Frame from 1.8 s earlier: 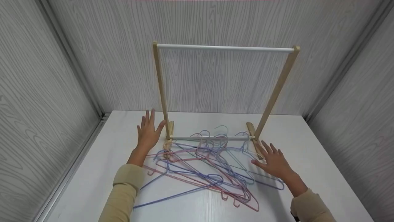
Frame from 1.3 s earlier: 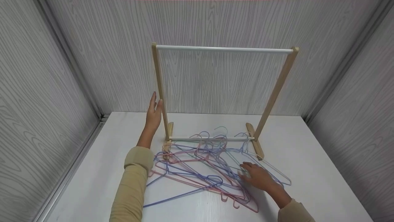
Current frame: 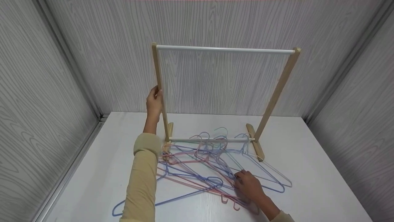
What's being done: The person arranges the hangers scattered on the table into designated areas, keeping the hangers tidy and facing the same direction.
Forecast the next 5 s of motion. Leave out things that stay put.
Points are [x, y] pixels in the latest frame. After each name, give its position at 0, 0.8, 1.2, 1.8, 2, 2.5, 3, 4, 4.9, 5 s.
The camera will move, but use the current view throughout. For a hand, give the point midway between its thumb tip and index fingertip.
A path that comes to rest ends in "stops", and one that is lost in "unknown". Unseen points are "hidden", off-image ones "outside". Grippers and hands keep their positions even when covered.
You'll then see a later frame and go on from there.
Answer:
blue wire hanger: [213, 162] [214, 161] [213, 161] [216, 160] [217, 157] [228, 150] [233, 142] [258, 103] [270, 94] [270, 96]
right hand: [232, 175] [234, 175] [236, 171] [239, 166] [240, 164] [247, 160] [251, 155] [279, 121] [287, 108] [287, 109]

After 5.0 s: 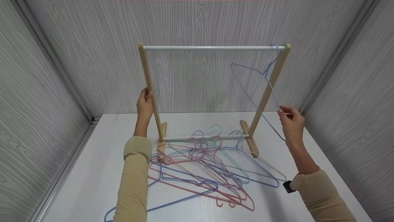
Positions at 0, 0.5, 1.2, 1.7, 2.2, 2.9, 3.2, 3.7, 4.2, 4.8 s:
right hand: [278, 106] [278, 106] [276, 109] [280, 109] [273, 115] [244, 153] [253, 162] [256, 165] stops

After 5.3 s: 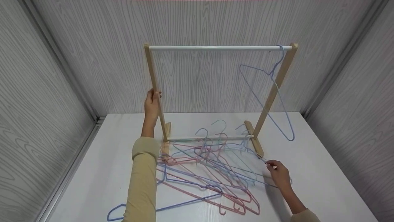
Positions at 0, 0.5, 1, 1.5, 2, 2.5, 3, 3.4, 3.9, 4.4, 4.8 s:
blue wire hanger: [240, 160] [243, 158] [248, 158] [252, 160] [256, 160] [262, 161] [266, 160] [269, 158] [252, 157] [238, 154] [240, 135]
right hand: [264, 161] [267, 160] [270, 161] [274, 163] [279, 165] [285, 167] [287, 166] [290, 168] [273, 169] [258, 166] [259, 153]

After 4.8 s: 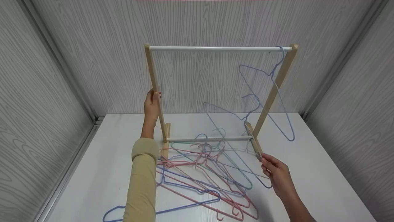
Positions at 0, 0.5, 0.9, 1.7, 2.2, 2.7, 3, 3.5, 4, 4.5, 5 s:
blue wire hanger: [239, 136] [248, 109] [256, 89] [255, 95] stops
blue notched hanger: [163, 199] [163, 199] [163, 199] [163, 199] [163, 199] [163, 199] [163, 199] [163, 199] [163, 199] [163, 198] [170, 192]
right hand: [258, 154] [265, 130] [270, 110] [266, 112] [268, 112] [268, 113] [270, 114] [237, 142] [206, 195] [210, 189] [217, 184]

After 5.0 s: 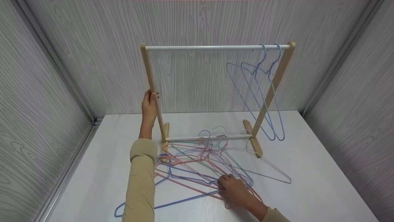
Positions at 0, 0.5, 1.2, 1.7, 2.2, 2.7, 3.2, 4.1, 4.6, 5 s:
right hand: [216, 183] [220, 181] [238, 167] [237, 169] [237, 169] [234, 168] [238, 167] stops

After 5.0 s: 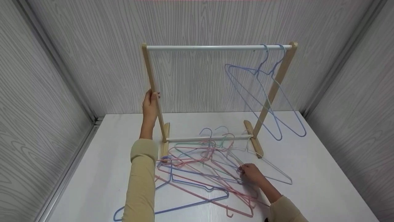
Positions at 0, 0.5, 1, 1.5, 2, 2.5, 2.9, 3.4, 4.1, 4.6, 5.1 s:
blue notched hanger: [209, 162] [209, 160] [218, 152] [230, 140] [231, 135] [231, 136] [232, 133] [233, 131] [221, 137] [222, 128] [230, 107]
pink plastic hanger: [224, 170] [224, 170] [230, 164] [231, 165] [228, 172] stops
right hand: [238, 165] [239, 165] [244, 160] [248, 154] [250, 148] [249, 150] [252, 145] [257, 136] [244, 149] [242, 149] [250, 137]

